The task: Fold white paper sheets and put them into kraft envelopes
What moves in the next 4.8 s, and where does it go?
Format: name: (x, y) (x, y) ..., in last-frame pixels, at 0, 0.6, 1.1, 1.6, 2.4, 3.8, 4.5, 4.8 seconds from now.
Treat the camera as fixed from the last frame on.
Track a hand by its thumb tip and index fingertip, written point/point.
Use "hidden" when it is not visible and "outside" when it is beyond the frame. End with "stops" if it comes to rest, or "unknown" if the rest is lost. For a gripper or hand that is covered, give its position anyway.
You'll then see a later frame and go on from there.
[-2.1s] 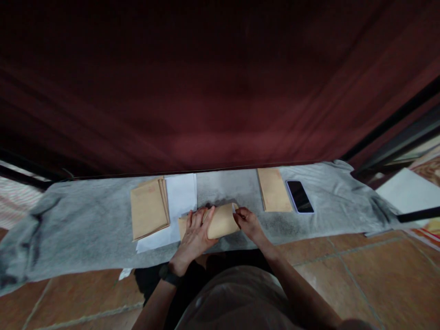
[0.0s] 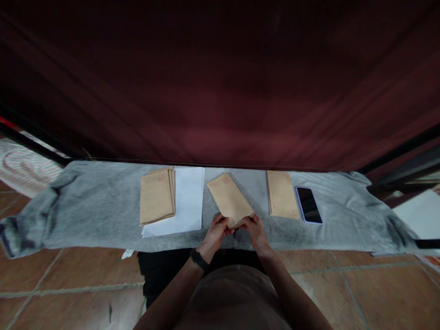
left hand: (232, 218)/(230, 216) (228, 216)/(228, 214) (222, 214)/(222, 210) (225, 223)/(224, 209) (224, 225)/(233, 216) (237, 205)/(242, 195) (238, 232)/(240, 215) (235, 239)/(238, 222)
right hand: (243, 218)/(239, 212) (242, 217)/(242, 217) (245, 219)/(245, 216) (243, 221)/(243, 220) (239, 224)/(233, 212) (239, 222)/(233, 214) (244, 220)/(238, 217) (234, 217)/(228, 209)

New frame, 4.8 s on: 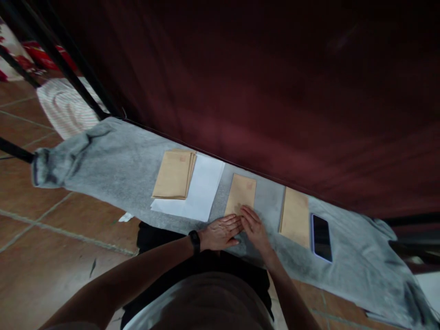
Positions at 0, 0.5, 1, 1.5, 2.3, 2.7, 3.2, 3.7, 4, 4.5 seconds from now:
right hand: (244, 221)/(239, 211) (238, 199)/(237, 188) (237, 191)/(238, 180) (232, 208)/(227, 197) (233, 230)/(231, 214) (236, 238)/(240, 219) (237, 247)/(239, 227) (237, 245)/(237, 227) stops

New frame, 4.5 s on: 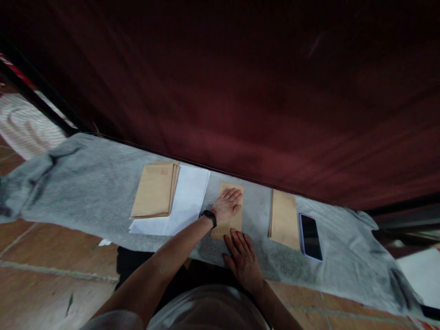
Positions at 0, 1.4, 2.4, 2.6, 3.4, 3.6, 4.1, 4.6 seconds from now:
left hand: (240, 206)/(243, 196) (221, 241)/(229, 235) (217, 245)/(226, 234) (217, 249)/(223, 236) (231, 232)/(237, 218) (235, 221)/(236, 206) (241, 204)/(239, 191) (240, 216)/(243, 205)
right hand: (227, 256)/(226, 238) (234, 250)/(228, 237) (226, 249)/(224, 234) (231, 252)/(229, 237) (234, 252)/(232, 236) stops

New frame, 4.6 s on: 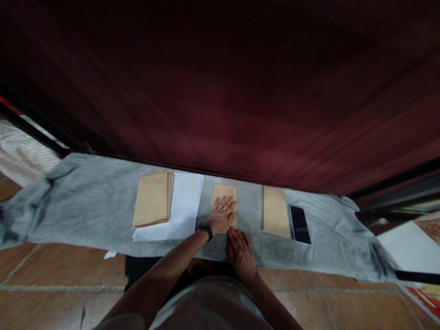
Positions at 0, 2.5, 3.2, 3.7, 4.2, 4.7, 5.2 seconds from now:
left hand: (234, 214)/(236, 204) (217, 231)/(216, 224) (233, 216)/(235, 204) (234, 200)/(235, 189) (233, 210)/(236, 200) (231, 225)/(236, 214) (227, 253)/(228, 231)

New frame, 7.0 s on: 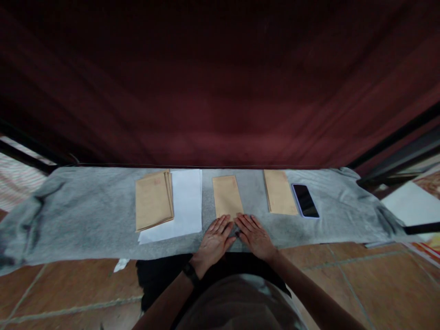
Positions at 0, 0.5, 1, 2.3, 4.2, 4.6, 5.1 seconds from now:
left hand: (233, 238)/(234, 225) (235, 209)/(236, 198) (237, 191)/(235, 181) (233, 230)/(235, 217) (242, 241)/(239, 221) (242, 244)/(237, 222) (237, 249)/(232, 225)
right hand: (240, 235)/(235, 220) (240, 234)/(235, 220) (241, 232)/(234, 219) (244, 223)/(242, 212) unknown

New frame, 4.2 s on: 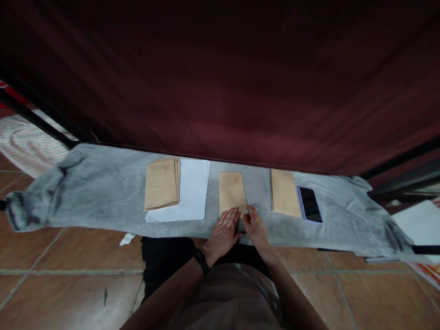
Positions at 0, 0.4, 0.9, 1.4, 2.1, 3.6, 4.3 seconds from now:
left hand: (241, 234)/(241, 215) (240, 236)/(239, 215) (236, 240)/(234, 217) (237, 226)/(235, 209) (239, 186)/(237, 176) (240, 227)/(241, 211) (229, 234)/(231, 217)

